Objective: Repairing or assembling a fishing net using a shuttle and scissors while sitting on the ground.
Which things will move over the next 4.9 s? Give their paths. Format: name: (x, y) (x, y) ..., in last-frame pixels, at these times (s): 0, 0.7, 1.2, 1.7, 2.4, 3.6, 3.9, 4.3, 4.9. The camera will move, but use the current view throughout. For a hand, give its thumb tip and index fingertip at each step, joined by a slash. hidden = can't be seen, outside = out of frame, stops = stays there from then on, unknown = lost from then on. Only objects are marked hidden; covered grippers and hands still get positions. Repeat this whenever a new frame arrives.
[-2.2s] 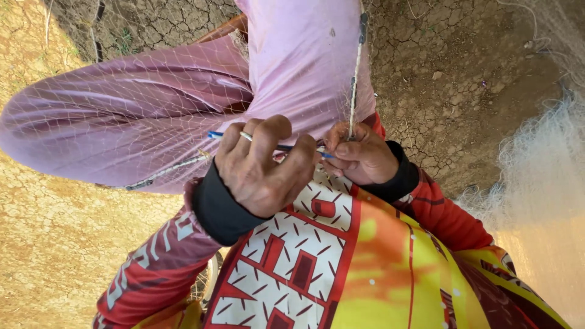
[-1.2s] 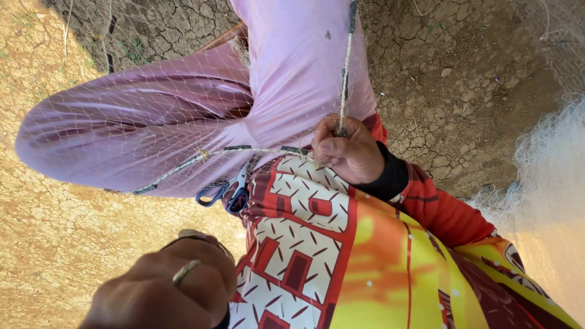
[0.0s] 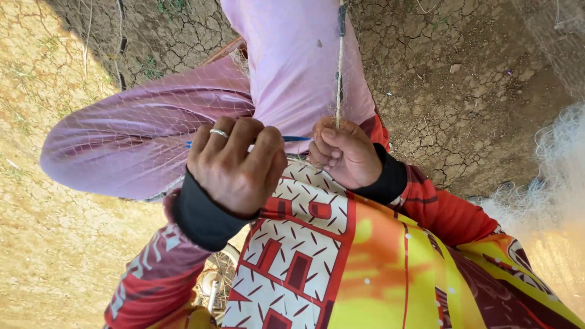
blue netting shuttle: (285, 139) (329, 284) (240, 217) (200, 166) (270, 218) (278, 151) (277, 151) (288, 147) (330, 205)
fishing net with weighted rope: (206, 114) (236, 155) (235, 152) (240, 157) (235, 151) (224, 153) stops
left hand: (274, 135)/(267, 138) (338, 248)/(335, 247) (260, 228)/(265, 203) (210, 163)/(212, 151) (285, 216)/(294, 199) (263, 156)/(271, 155) (261, 157)/(268, 155) (280, 156)/(287, 144) (329, 215)/(356, 202)
right hand: (326, 133)/(321, 138) (315, 137)/(317, 149) (315, 135)/(309, 138) (312, 146)/(309, 155) (312, 153)/(308, 139) (339, 125)/(330, 144) (337, 126)/(331, 145) (338, 119)/(324, 143) (325, 125)/(302, 142)

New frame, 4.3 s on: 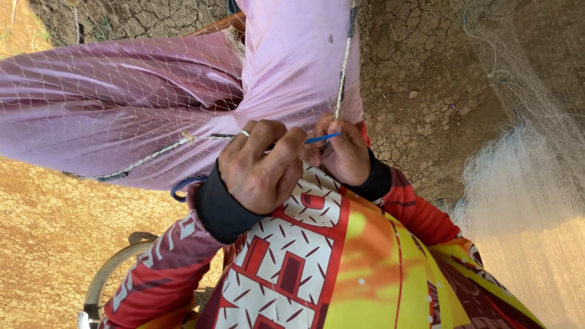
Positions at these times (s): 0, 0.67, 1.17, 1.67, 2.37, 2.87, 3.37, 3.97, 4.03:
blue netting shuttle: (311, 141) (354, 202) (252, 322) (275, 225) (293, 143) (296, 145) (284, 145) (296, 119) (281, 95)
fishing net with weighted rope: (219, 136) (222, 138) (225, 130) (227, 132) (197, 112) (197, 113) (195, 123) (163, 106) (133, 103)
left hand: (301, 149)/(309, 138) (355, 212)/(378, 202) (276, 316)/(283, 311) unknown
right hand: (342, 122)/(322, 143) (333, 126)/(301, 139) (317, 150)/(304, 139) (315, 140)/(312, 142) (323, 142)/(322, 142) (324, 144)/(322, 145) (319, 143)/(314, 141) (316, 153)/(309, 149) (314, 154)/(309, 149)

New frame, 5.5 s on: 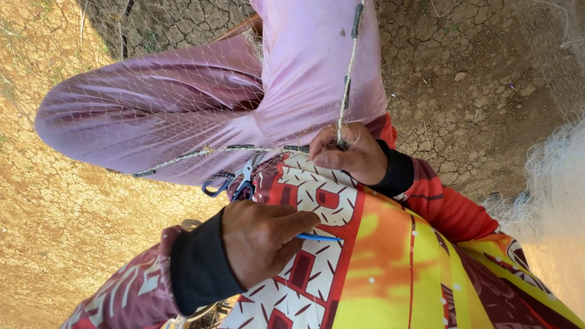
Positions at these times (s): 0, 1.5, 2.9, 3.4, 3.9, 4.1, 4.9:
blue netting shuttle: (313, 238) (323, 173) (303, 151) (339, 243) (176, 244) (240, 224) (210, 230)
fishing net with weighted rope: (239, 146) (236, 144) (209, 123) (240, 142) (242, 142) stops
left hand: (290, 242)/(313, 223) (330, 193)/(332, 152) (322, 160)/(339, 152) (361, 270)/(362, 265) (208, 260)/(236, 214) (269, 226)/(254, 167) (195, 211)/(221, 179)

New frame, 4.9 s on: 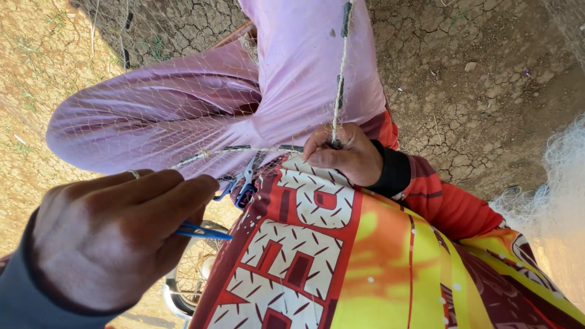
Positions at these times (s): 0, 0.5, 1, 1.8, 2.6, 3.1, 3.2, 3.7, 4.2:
blue netting shuttle: (199, 232) (335, 243) (358, 240) (355, 235) (351, 237) (340, 216) (319, 212) (274, 146) (284, 158)
fishing net with weighted rope: (238, 147) (231, 154) (232, 157) (229, 155) (232, 150) (223, 148) (221, 143) stops
left hand: (185, 215)/(208, 182) (331, 230)/(346, 217) (348, 210)/(367, 197) (346, 216)/(366, 200) (348, 215)/(358, 202) (345, 231)/(344, 190) (305, 203)/(317, 181) (263, 155)/(258, 142) (272, 165)/(271, 150)
right hand: (314, 159)/(309, 161) (328, 157)/(323, 160) (332, 163)/(321, 162) (333, 162)/(327, 162) (329, 165)/(323, 155) (341, 150)/(329, 163) (346, 139)/(327, 162) (338, 140)/(328, 161) (342, 134)/(327, 166)

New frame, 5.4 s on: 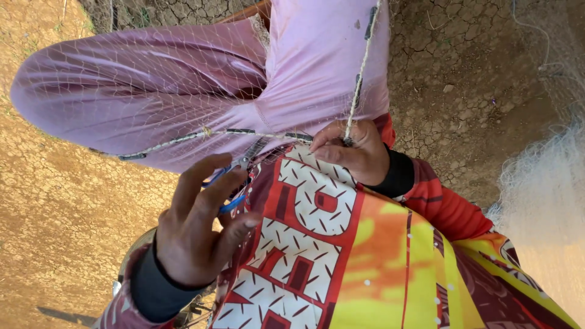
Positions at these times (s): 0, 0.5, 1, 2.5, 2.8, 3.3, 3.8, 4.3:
blue netting shuttle: (230, 205) (267, 229) (196, 272) (293, 142) (312, 155) (365, 263) (263, 187) (282, 191)
left hand: (260, 219)/(238, 176) (291, 217)/(289, 195) (176, 312)/(177, 291) (268, 153)/(275, 133) (287, 162)/(297, 144) (357, 231)/(361, 234) (261, 204)/(263, 181) (286, 199)/(297, 181)
right hand: (320, 156)/(315, 152) (317, 160)/(316, 150) (365, 126)/(331, 144) (359, 145)/(335, 156) (363, 142)/(331, 156) (344, 154)/(315, 142) (324, 151)/(319, 141) (316, 143)/(317, 137)

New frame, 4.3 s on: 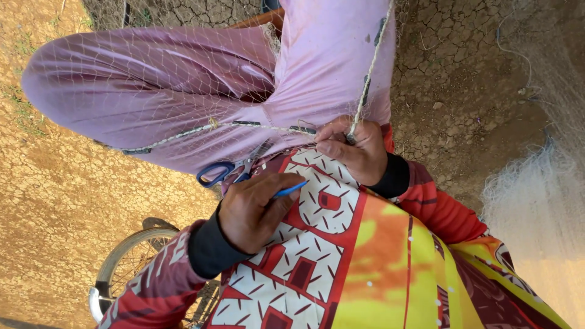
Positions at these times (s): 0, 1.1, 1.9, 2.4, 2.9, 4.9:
blue netting shuttle: (289, 190) (359, 156) (369, 107) (371, 133) (390, 133) outside
blue-handled scissors: (233, 169) (233, 169) (241, 174) (230, 210) (277, 169) hidden
fishing net with weighted rope: (246, 122) (179, 107) stops
left hand: (293, 198)/(303, 181) (332, 170)/(336, 147) (229, 186)/(216, 165) (236, 229)/(236, 195) (285, 195)/(290, 154) unknown
right hand: (319, 147)/(320, 141) (360, 182)/(327, 126) (350, 121)/(342, 127) (349, 143)/(347, 151) (364, 139)/(356, 150) outside

